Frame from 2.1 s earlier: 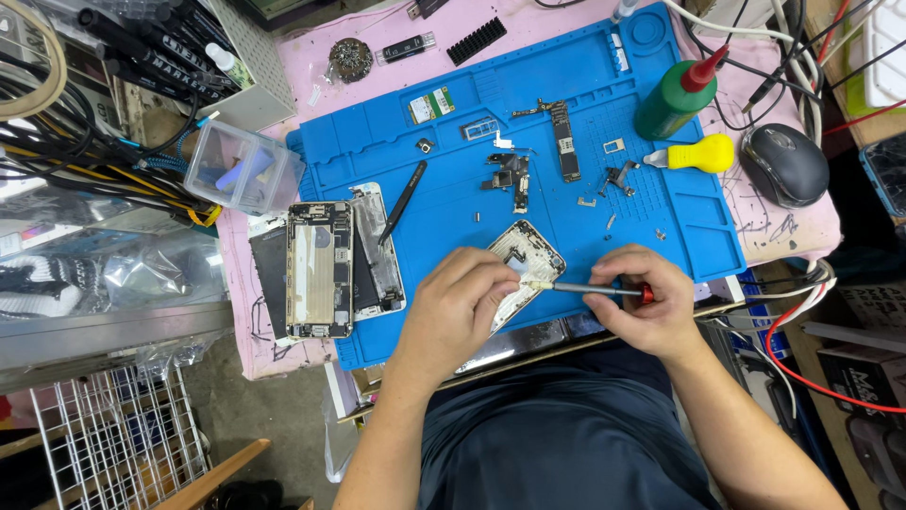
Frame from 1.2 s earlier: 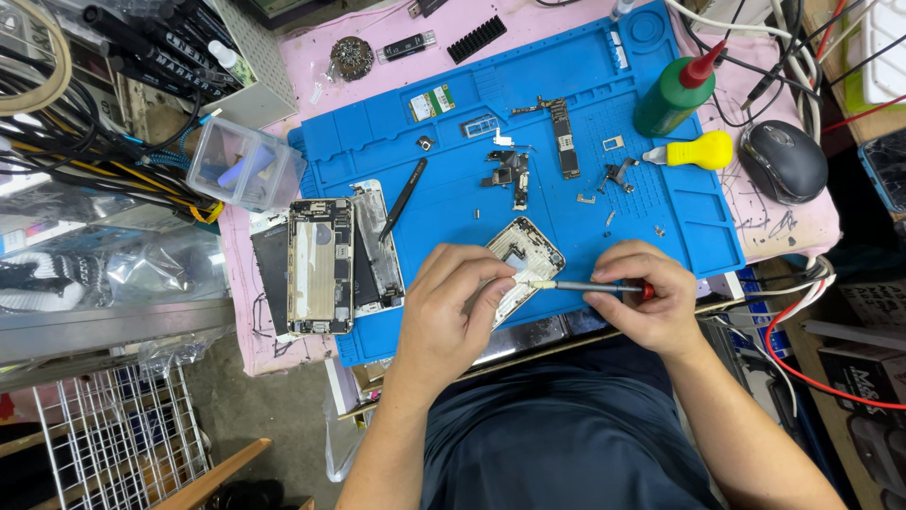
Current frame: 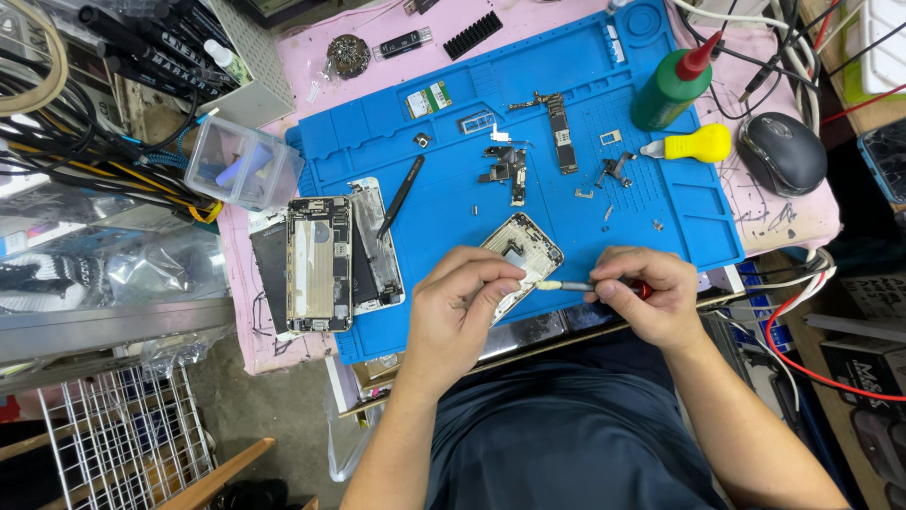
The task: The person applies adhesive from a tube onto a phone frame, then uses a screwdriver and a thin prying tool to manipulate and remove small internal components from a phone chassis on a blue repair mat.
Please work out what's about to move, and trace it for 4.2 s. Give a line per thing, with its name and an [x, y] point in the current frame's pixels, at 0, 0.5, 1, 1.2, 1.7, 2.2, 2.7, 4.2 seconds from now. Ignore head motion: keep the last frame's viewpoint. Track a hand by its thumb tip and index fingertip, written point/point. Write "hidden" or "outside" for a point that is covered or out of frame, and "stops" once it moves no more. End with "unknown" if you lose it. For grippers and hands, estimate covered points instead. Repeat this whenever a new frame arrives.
left hand: [509, 281]/[517, 273] [515, 285]/[520, 280] [504, 300]/[502, 297] [504, 302]/[499, 297] [506, 308]/[501, 301] [513, 301]/[513, 286] [499, 255]/[494, 255] [500, 240]/[494, 243]
right hand: [601, 285]/[600, 277] [599, 286]/[598, 277] [579, 302]/[579, 279] [576, 305]/[576, 279] [576, 310]/[572, 282] [576, 306]/[573, 278] [599, 284]/[608, 262] [600, 279]/[612, 257]

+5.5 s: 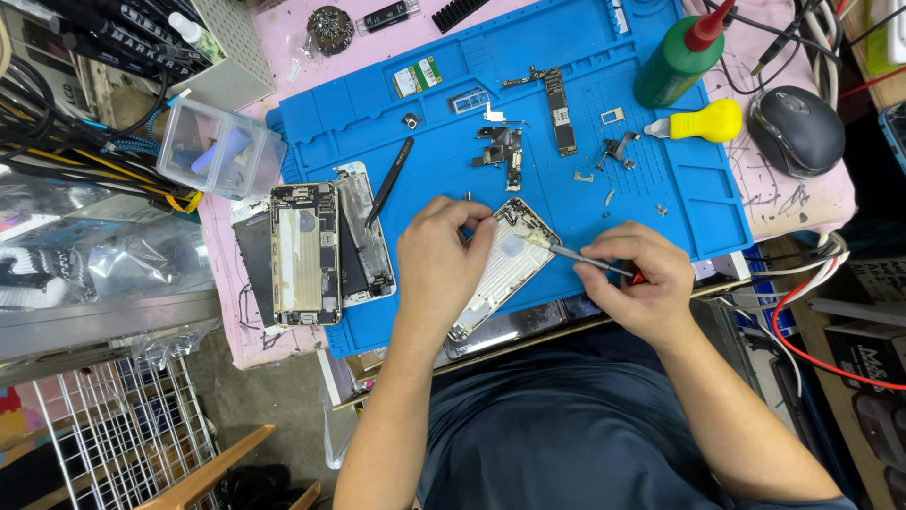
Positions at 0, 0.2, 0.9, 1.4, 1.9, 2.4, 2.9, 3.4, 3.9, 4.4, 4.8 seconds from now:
screwdriver with red cap and cream tip: [590, 262] [585, 268] [583, 277] stops
left hand: [491, 223]/[486, 218] [488, 226]/[482, 214] [512, 291]/[519, 262] [530, 286]/[518, 272] [514, 278]/[510, 272] [498, 280]/[502, 268] [498, 282]/[502, 268] [502, 283]/[503, 269] [502, 284]/[505, 272] [502, 284]/[501, 272] [489, 276]/[482, 255]
right hand: [579, 267]/[592, 249] [576, 275]/[586, 261] [579, 286]/[590, 272] stops

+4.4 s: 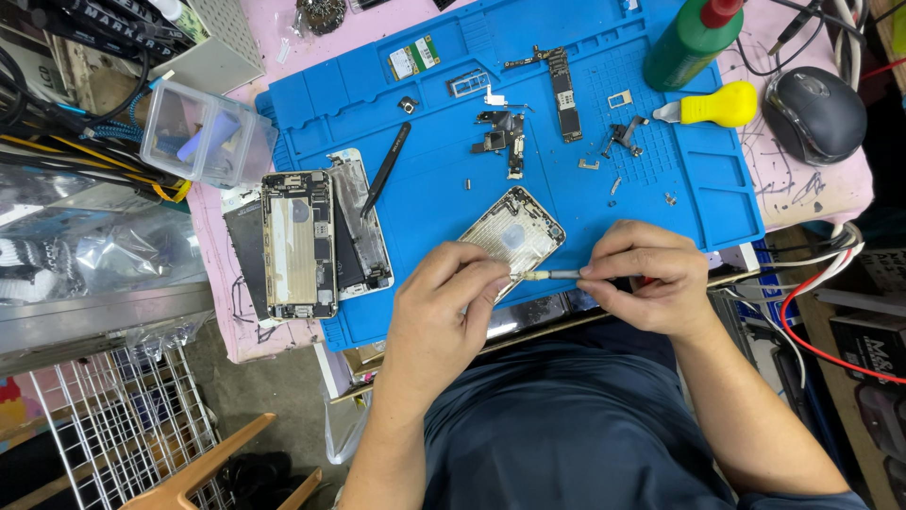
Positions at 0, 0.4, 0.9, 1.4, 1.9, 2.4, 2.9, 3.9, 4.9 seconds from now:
screwdriver with red cap and cream tip: [583, 275] [585, 272] [570, 246] [568, 240] [567, 239] [566, 240] [569, 240] [562, 246] [562, 245]
left hand: [503, 282]/[503, 270] [490, 274]/[482, 252] [493, 218]/[483, 201] [490, 216]/[490, 205] stops
right hand: [583, 284]/[588, 271] [583, 280]/[589, 266] [564, 247]/[572, 243] [559, 241]/[566, 237] [557, 241]/[565, 238] [555, 240]/[564, 237] [559, 241]/[569, 237] [552, 244]/[560, 244] [551, 243]/[560, 243]

